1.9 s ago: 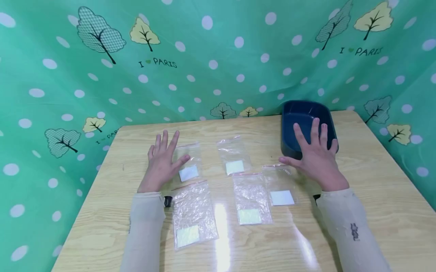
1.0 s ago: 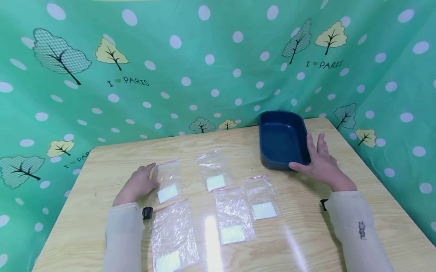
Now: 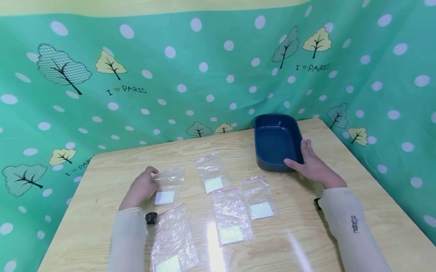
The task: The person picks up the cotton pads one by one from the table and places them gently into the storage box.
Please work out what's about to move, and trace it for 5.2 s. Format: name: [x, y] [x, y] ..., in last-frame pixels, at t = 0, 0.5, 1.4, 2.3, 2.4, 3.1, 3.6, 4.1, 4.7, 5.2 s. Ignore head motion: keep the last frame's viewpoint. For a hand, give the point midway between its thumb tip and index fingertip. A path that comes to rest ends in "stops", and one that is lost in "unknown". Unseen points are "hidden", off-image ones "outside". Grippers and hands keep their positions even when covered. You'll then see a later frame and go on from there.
small clear zip bag with cotton pad: [168, 187] [166, 184] [170, 189] [171, 173] [174, 170] [208, 150] [228, 146] [239, 138] [262, 133] [274, 140]
left hand: [152, 179] [155, 174] [162, 177] [160, 165] [164, 162] [195, 145] [216, 139] [230, 128] [253, 125] [266, 130]

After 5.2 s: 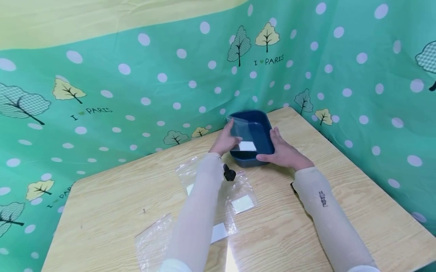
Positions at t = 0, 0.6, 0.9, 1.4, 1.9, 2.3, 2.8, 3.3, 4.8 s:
small clear zip bag with cotton pad: [243, 136] [257, 140] [257, 140] [253, 144] stops
left hand: [235, 128] [251, 132] [248, 130] [235, 129] [205, 143] [187, 157] [176, 171] [175, 174] [183, 167]

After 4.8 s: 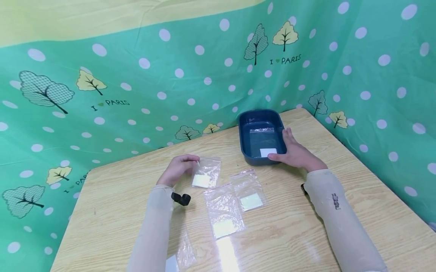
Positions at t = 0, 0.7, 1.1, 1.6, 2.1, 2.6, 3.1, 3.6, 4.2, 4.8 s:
small clear zip bag with cotton pad: [206, 173] [207, 163] [207, 166] [207, 161] [208, 154] [219, 146] [237, 133] [252, 134] [263, 134] [268, 140]
left hand: [194, 162] [195, 158] [196, 161] [198, 154] [199, 148] [210, 138] [229, 125] [243, 126] [256, 127] [261, 134]

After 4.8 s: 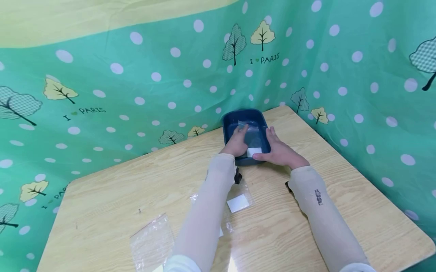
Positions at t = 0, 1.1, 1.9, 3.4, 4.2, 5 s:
small clear zip bag with cotton pad: [237, 193] [237, 193] [233, 191] [221, 166] [214, 157] [225, 139]
left hand: [244, 134] [218, 137] [214, 183] [213, 154] [210, 154] [218, 137]

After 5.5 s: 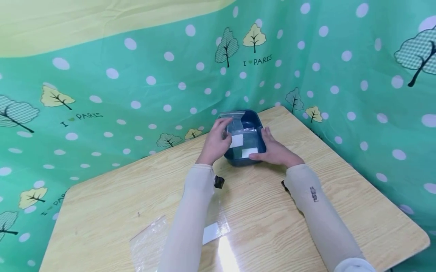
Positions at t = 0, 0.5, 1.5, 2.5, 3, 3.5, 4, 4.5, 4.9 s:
small clear zip bag with cotton pad: [233, 130] [246, 138] [249, 143] [244, 142] stops
medium clear zip bag with cotton pad: [214, 218] [214, 218] [214, 218] [205, 213] [201, 198] [202, 189] [194, 184] [195, 171] [192, 164]
left hand: [229, 125] [238, 133] [237, 137] [190, 196] [193, 176] [194, 170] [193, 170] [191, 169] [188, 167]

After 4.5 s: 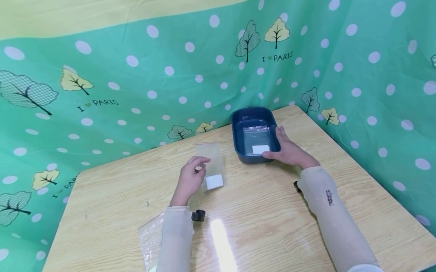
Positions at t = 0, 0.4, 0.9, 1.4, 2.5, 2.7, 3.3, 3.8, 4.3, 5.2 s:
medium clear zip bag with cotton pad: [211, 167] [207, 160] [211, 161] [219, 151] [260, 133] [260, 136] [260, 138] [258, 140] stops
left hand: [204, 165] [202, 163] [202, 161] [211, 149] [252, 128] [251, 130] [251, 133] [248, 131] [230, 136] [146, 219]

